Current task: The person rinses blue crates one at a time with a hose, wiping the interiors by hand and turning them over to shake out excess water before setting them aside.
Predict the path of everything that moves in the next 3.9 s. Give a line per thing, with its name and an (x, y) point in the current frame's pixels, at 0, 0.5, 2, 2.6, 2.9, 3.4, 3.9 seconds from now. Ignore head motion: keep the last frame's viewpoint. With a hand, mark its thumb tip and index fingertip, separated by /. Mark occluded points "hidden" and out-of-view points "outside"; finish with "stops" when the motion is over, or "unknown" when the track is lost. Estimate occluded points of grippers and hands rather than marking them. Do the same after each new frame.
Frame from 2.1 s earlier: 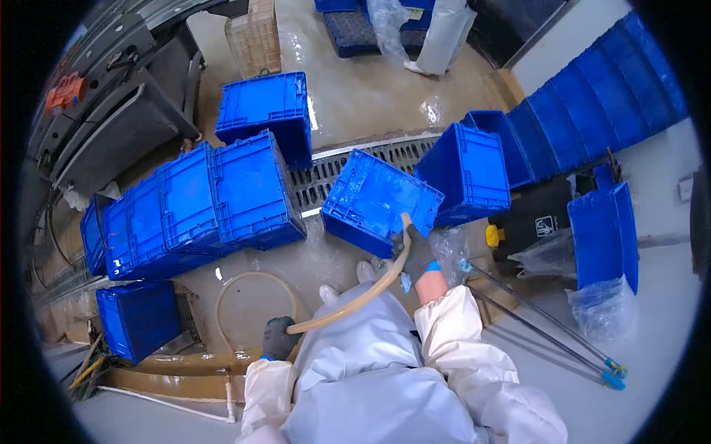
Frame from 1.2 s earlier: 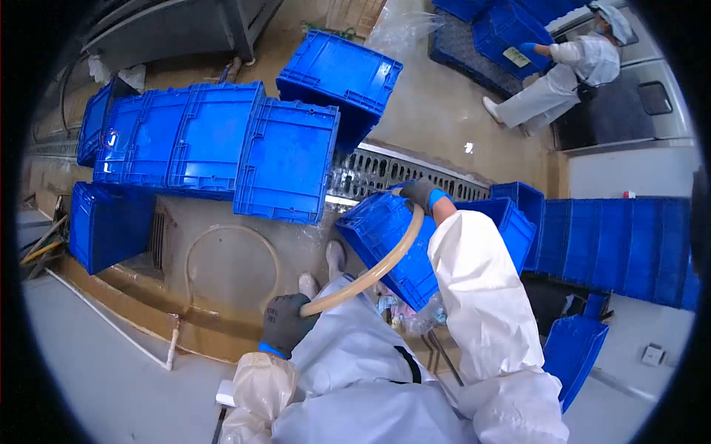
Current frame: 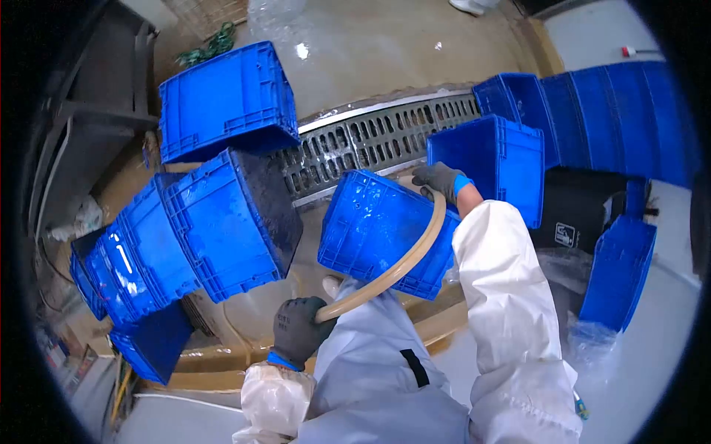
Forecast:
beige rubber hose: (400, 269) (441, 286) (377, 384) (331, 335) (324, 322) (325, 317) (281, 356)
left hand: (335, 315)/(324, 312) (381, 310)/(370, 303) (323, 411)/(316, 408) (309, 387)/(302, 383) (302, 377)/(294, 373) (297, 369)/(291, 367) (287, 377)/(281, 373)
right hand: (414, 178)/(414, 183) (471, 215)/(466, 219) (407, 309)/(410, 283) (314, 244)/(325, 239) (321, 240)/(325, 230) (310, 228)/(317, 226) (344, 283)/(357, 266)

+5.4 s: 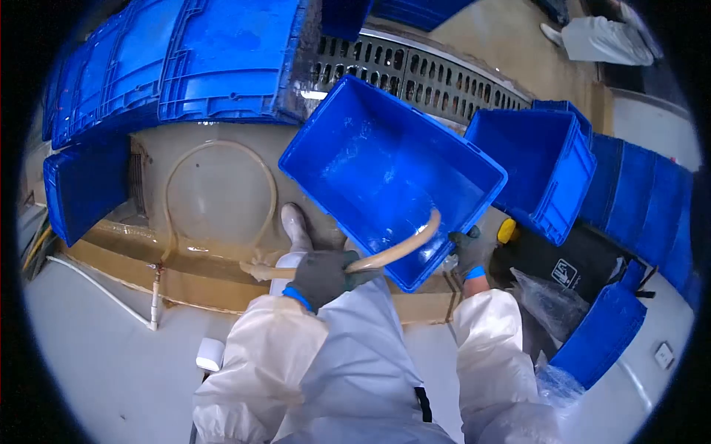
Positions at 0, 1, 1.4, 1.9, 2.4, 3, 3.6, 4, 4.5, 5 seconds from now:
beige rubber hose: (383, 259) (345, 244) (389, 253) (279, 214) (225, 211) (250, 214) (245, 201) (267, 213) (231, 205) (231, 234)
blue plastic crate: (391, 181) (390, 186) (397, 178) (440, 149) (381, 212) (383, 216) (458, 163) (497, 164) (509, 164) (509, 164)
left hand: (370, 275)/(354, 265) (350, 256)/(332, 255) (379, 269)/(363, 260) (257, 254)/(244, 258) (198, 272)/(193, 278) (209, 284)/(199, 289) (209, 279)/(204, 286) (233, 286)/(227, 292) (218, 284)/(208, 291) (229, 291)/(217, 279)
right hand: (453, 234)/(455, 225) (448, 244)/(450, 235) (463, 222)/(465, 216) (422, 190)/(428, 178) (355, 289)/(354, 282) (357, 289)/(357, 282) (447, 202)/(447, 201) (515, 168)/(515, 171) (382, 162)/(379, 147) outside/(269, 8)

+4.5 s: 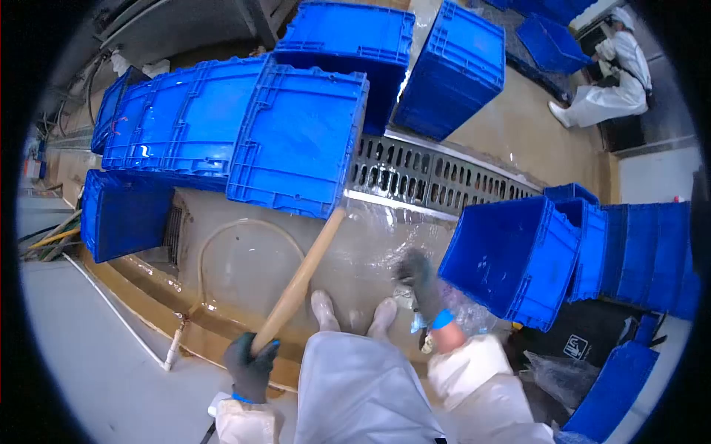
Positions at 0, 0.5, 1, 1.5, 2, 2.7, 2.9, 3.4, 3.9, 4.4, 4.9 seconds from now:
beige rubber hose: (295, 286) (318, 308) (329, 334) (374, 253) (356, 330) (353, 131) (330, 113) (317, 133) (316, 171) (360, 232) (431, 161)
blue plastic crate: (298, 139) (298, 139) (298, 139) (298, 139) (298, 139) (298, 139) (298, 139) (297, 146) (307, 164) (323, 190) (323, 190)
left hand: (277, 344)/(264, 348) (290, 350)/(279, 340) (274, 370)/(262, 360) (299, 316)/(280, 309) (290, 358)/(285, 352) (312, 197)/(291, 205) (279, 195)/(260, 205) (262, 213)/(248, 223) (264, 248)/(247, 254) (298, 321)/(288, 316) (375, 228)/(365, 220)
right hand: (412, 264)/(410, 252) (384, 168)/(369, 181) (386, 226)/(375, 236) (420, 137)/(405, 150) (396, 230)/(386, 240) (377, 33)/(362, 46) (346, 134)/(351, 130) (333, 190)/(338, 191) (346, 210)/(355, 202) (398, 154)/(370, 166) (417, 88)/(411, 98)

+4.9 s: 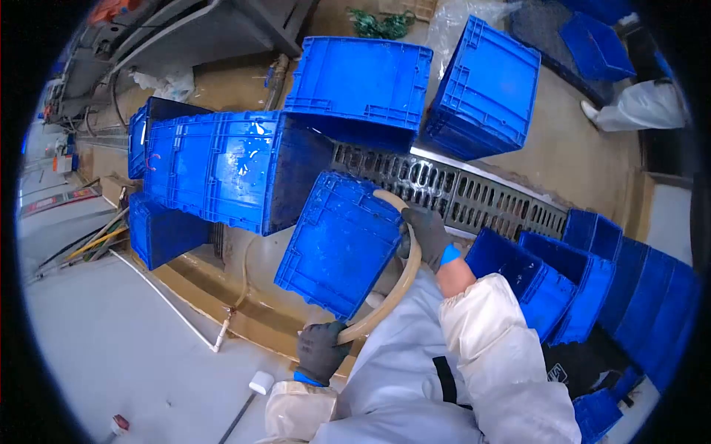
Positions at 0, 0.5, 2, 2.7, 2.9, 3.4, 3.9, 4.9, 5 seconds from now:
beige rubber hose: (397, 294) (421, 278) (382, 273) (319, 360) (310, 372) (312, 394) (328, 404) (283, 383) (278, 380)
left hand: (350, 337)/(345, 332) (374, 312)/(369, 306) (353, 319)/(338, 315) (280, 375)/(275, 364) (272, 383)/(268, 374) (276, 396)/(271, 390) (293, 409)/(287, 405) (251, 380)/(247, 377) (247, 375)/(244, 372)
right hand: (405, 209)/(400, 215) (429, 210)/(424, 214) (379, 188)/(369, 179) (361, 298)/(369, 278) (342, 325)/(356, 302) (339, 367)/(345, 357) (364, 379)/(367, 371) (307, 364)/(309, 363) (298, 361)/(300, 361)

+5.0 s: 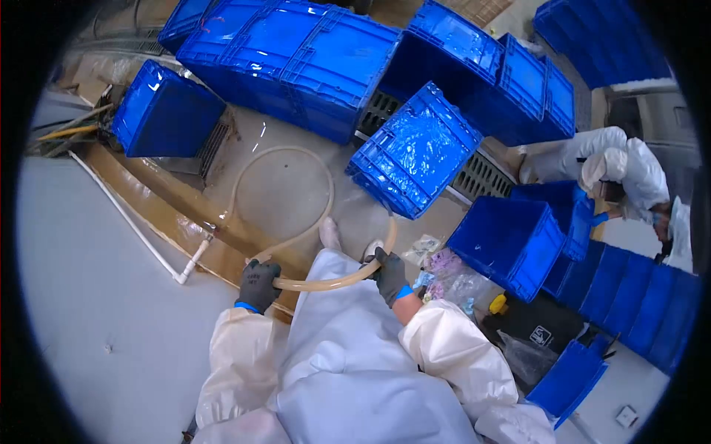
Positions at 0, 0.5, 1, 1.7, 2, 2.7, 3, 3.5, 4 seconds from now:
beige rubber hose: (336, 283) (299, 224) (296, 176) (395, 202) (433, 220) (411, 210) (414, 183) (422, 174) (425, 190)
blue plastic crate: (413, 150) (413, 150) (416, 142) (437, 190) (445, 197) (435, 204) (430, 210) (429, 218) (427, 217)
left hand: (277, 283)/(275, 276) (288, 244)/(282, 231) (275, 208)/(267, 202) (387, 215)/(378, 207) (431, 228)/(422, 221) (451, 214)/(442, 213) (415, 190)/(407, 190) (424, 178)/(415, 177) (424, 194)/(415, 189)
right hand: (378, 248)/(374, 252) (315, 199)/(317, 203) (368, 135)/(399, 126) (457, 208)/(470, 200) (486, 223)/(491, 211) (465, 244)/(470, 234) (457, 250)/(463, 244) (454, 254)/(463, 250) (448, 256)/(457, 251)

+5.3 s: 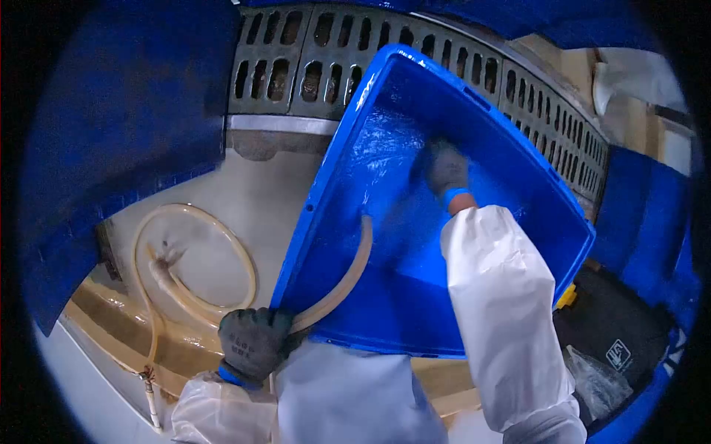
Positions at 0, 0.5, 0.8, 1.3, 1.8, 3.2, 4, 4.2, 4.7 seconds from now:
beige rubber hose: (336, 295) (336, 297) (339, 297) (339, 296) (339, 296) (337, 308) (442, 412) (510, 443) outside
blue plastic crate: (422, 216) (435, 219) (442, 226) (439, 219) (433, 215) (445, 225) (477, 270) (553, 315) hidden
left hand: (300, 337)/(281, 327) (296, 334)/(280, 325) (302, 332)/(282, 324) (301, 335)/(279, 325) (302, 334)/(278, 323) (307, 337)/(284, 332) (432, 435)/(403, 430) outside outside
right hand: (433, 155)/(429, 138) (473, 226)/(481, 206) (443, 197)/(452, 174) (469, 205)/(482, 186) (488, 199)/(498, 191) (459, 265)/(469, 240) (546, 345)/(547, 330) (591, 372)/(593, 355) (616, 427)/(636, 410)

